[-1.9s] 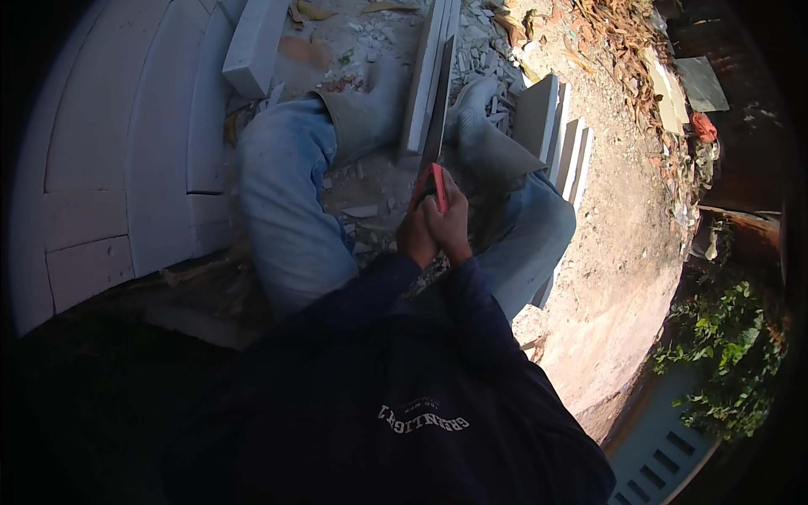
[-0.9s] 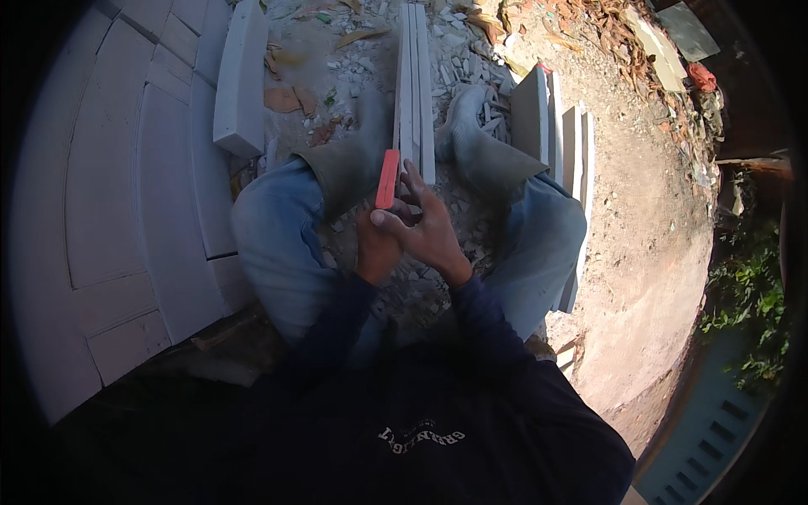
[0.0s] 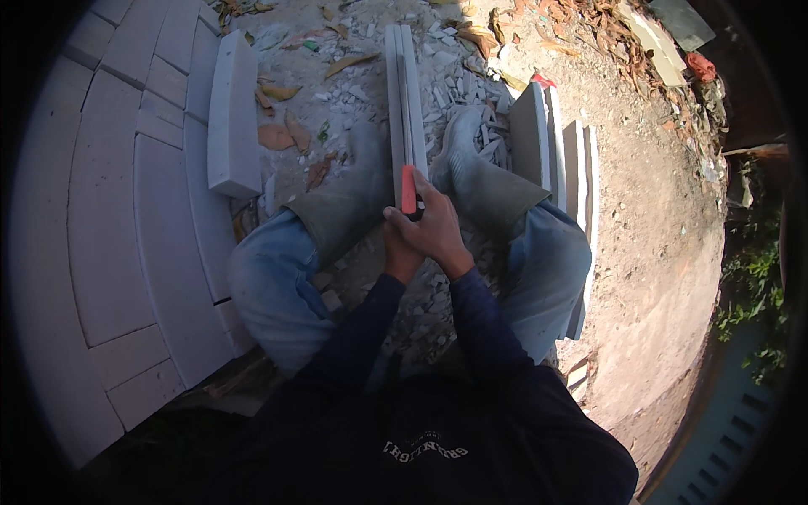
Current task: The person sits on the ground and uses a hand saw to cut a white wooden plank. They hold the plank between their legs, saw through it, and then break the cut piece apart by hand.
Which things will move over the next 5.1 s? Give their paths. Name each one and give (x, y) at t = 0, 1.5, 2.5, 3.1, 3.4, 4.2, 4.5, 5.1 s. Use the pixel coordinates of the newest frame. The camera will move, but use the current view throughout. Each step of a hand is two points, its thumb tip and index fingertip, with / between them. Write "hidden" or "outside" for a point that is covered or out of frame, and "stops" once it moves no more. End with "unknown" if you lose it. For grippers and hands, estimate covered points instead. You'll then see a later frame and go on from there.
hand saw with red handle: (408, 145) (415, 131) (415, 133) (405, 183) (384, 157) (299, 167) (380, 173) (399, 177)
white grooved plank: (404, 111) (404, 111) (404, 111) (404, 111) (404, 118) (415, 134) (411, 180) (398, 200)
left hand: (433, 223)/(419, 206) (453, 204)/(436, 192) (449, 202)/(433, 186) (425, 265)/(423, 262) (403, 246)/(393, 240) (349, 318)/(327, 313) (398, 272)/(390, 269) (419, 251)/(414, 239)
right hand: (392, 210)/(420, 169) (420, 182)/(421, 155) (416, 186)/(425, 166) (433, 236)/(433, 209) (393, 211)/(432, 174) (400, 228)/(432, 206) (398, 291)/(432, 265) (414, 231)/(434, 201)

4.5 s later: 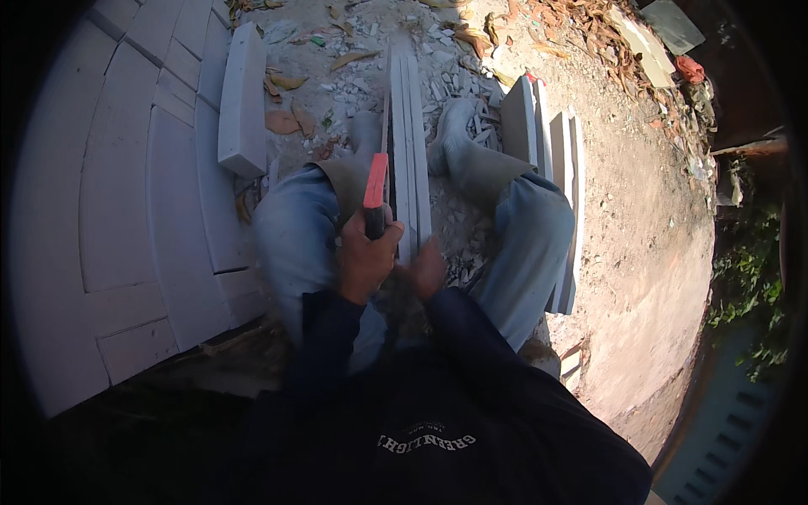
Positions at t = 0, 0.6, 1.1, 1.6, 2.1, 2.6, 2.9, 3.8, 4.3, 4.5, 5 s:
hand saw with red handle: (384, 136) (399, 148) (408, 157) (403, 153) (400, 134) (400, 127) (409, 127) (420, 129) (417, 137) (417, 134) (423, 140)
left hand: (397, 226)/(389, 224) (416, 215)/(411, 204) (426, 230)/(419, 209) (423, 216)/(407, 202) (421, 196)/(406, 181) (413, 202)/(400, 188) (415, 204)/(405, 188) (451, 199)/(438, 183) (449, 205)/(434, 191) (455, 214)/(437, 189) (440, 259)/(389, 213)
right hand: (394, 263)/(427, 239) (411, 193)/(430, 171) (389, 208)/(412, 175) (395, 202)/(402, 172) (392, 180)/(395, 154) (393, 171)/(398, 148) (399, 167)/(405, 145) (422, 173)/(422, 148) (417, 183)/(417, 157) (423, 179)/(422, 153) (436, 182)/(428, 180)

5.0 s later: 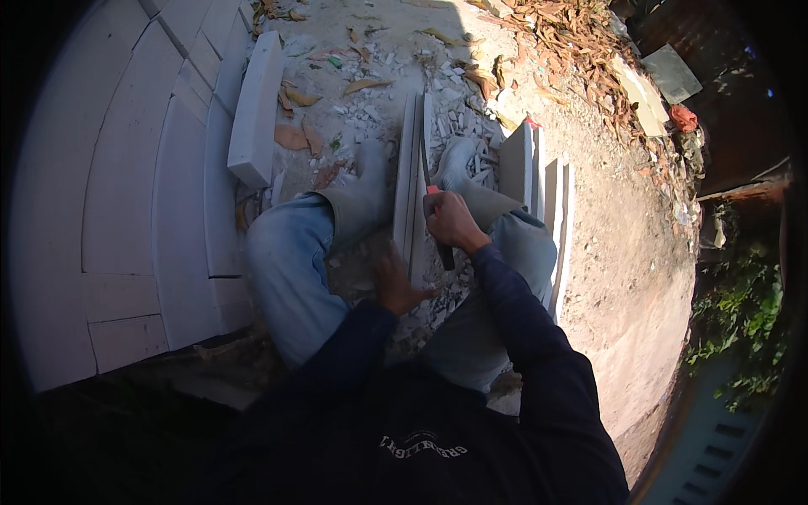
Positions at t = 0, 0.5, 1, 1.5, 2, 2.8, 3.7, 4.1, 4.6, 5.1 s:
hand saw with red handle: (428, 177) (420, 180) (423, 190) (423, 221) (424, 229) (426, 244) (460, 258) (474, 205) (443, 234) (427, 243)
white grooved plank: (412, 189) (406, 182) (401, 182) (400, 196) (403, 203) (402, 206) (416, 205) (428, 204) (414, 205) (344, 171)
left hand: (431, 290)/(387, 242) (426, 276)/(388, 240) (426, 267)/(390, 239) (433, 285)/(393, 249) (432, 283)/(411, 240) (427, 290)/(400, 242) (425, 281)/(386, 257) (424, 287)/(382, 268) (389, 280)/(355, 256) (297, 143)/(296, 87)
right hand: (436, 217)/(429, 215) (426, 216)/(421, 214) (430, 235)/(438, 202) (435, 269)/(432, 242) (429, 277)/(432, 252) (444, 295)/(444, 269) (493, 305)/(495, 263) (477, 257)/(479, 229) (447, 260)/(443, 242) (436, 262)/(434, 247)

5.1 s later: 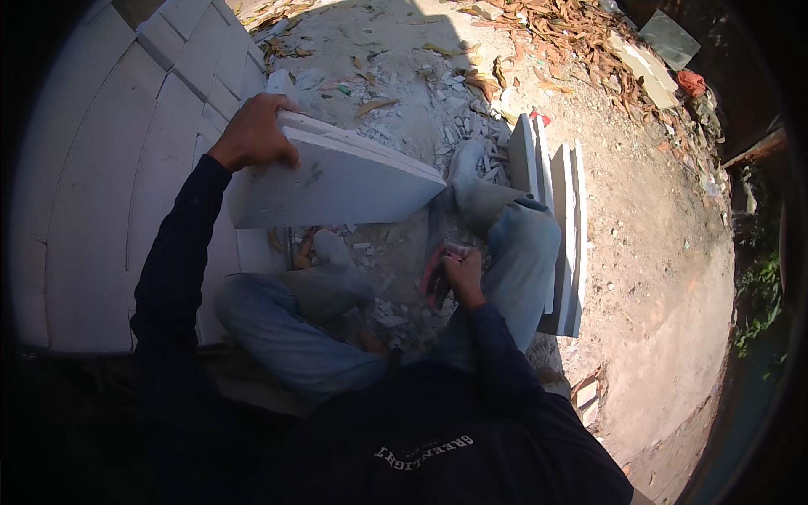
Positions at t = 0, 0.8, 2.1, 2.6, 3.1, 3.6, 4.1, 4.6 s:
hand saw with red handle: (437, 240) (416, 263) (406, 259) stops
white grooved plank: (335, 174) (355, 180) (373, 143) (372, 144) (369, 146) stops
left hand: (293, 157)/(288, 114) (366, 116)/(305, 88) (364, 117)/(347, 56) (361, 124)/(345, 62) (364, 129)/(350, 64) (355, 131)/(341, 68) (347, 129)/(338, 71) (350, 133)/(335, 71)
right hand: (448, 257)/(447, 244) (425, 286)/(425, 287) (410, 115)/(377, 99) (388, 112)/(371, 104) (383, 115)/(372, 104) (395, 110)/(399, 104) (417, 139)/(399, 131) (422, 153)/(401, 148)

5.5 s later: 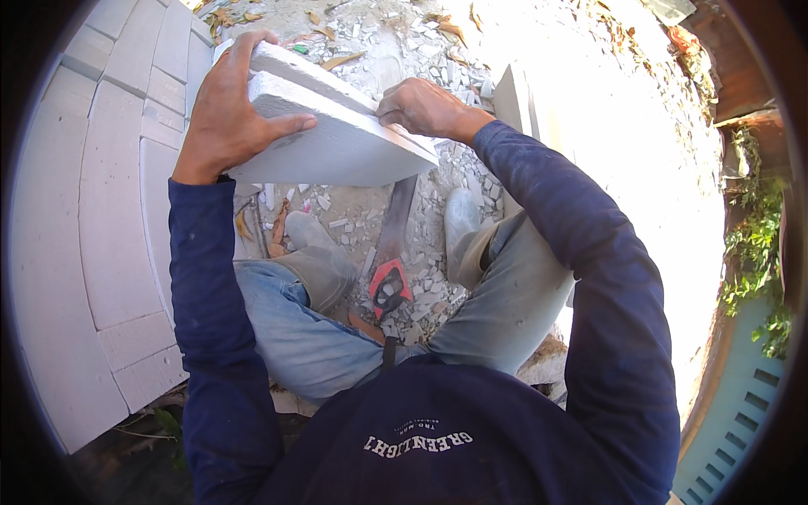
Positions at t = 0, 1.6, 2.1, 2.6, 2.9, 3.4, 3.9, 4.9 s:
left hand: (301, 113)/(278, 35) (303, 115)/(280, 39) (302, 120)/(277, 42) (305, 128)/(272, 43) (300, 126)/(271, 46) (290, 123)/(263, 49) (295, 125)/(267, 47) (299, 126)/(273, 46)
right hand: (385, 117)/(382, 113) (390, 124)/(384, 117) (387, 121)/(389, 120) (410, 114)/(418, 109) (415, 118)/(407, 112) (416, 137)/(399, 134) (401, 130)/(391, 126) (407, 133)/(397, 131)

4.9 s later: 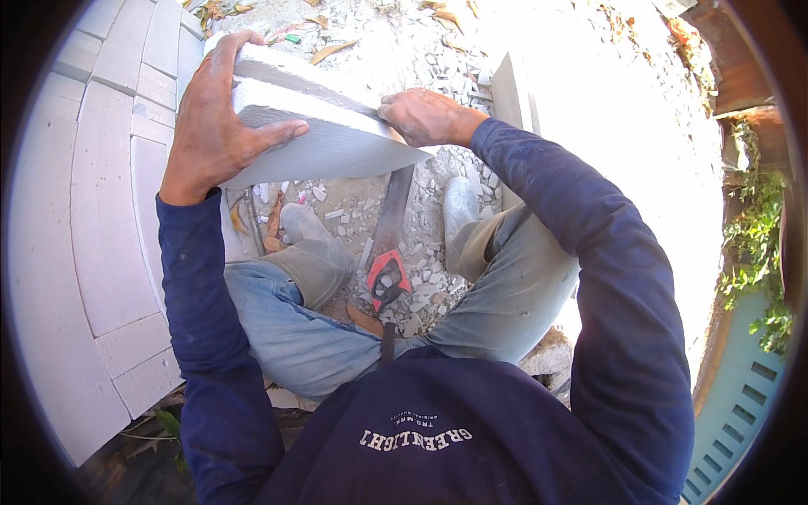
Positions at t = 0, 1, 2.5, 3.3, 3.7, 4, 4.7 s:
white grooved plank: (323, 126) (296, 117) (318, 122) (235, 143) (231, 204) (228, 201) (214, 177)
left hand: (291, 118)/(262, 35) (120, 112)/(140, 103) (312, 30)/(293, 32) (107, 133)/(118, 120) (97, 187)/(106, 178) (94, 186)/(108, 177) (115, 159)/(131, 153)
right hand: (404, 122)/(394, 120) (329, 127)/(330, 54) (355, 165)/(359, 123) (416, 143)/(409, 116) (381, 188)/(392, 197) (341, 183)/(340, 200) (266, 177)/(284, 122)

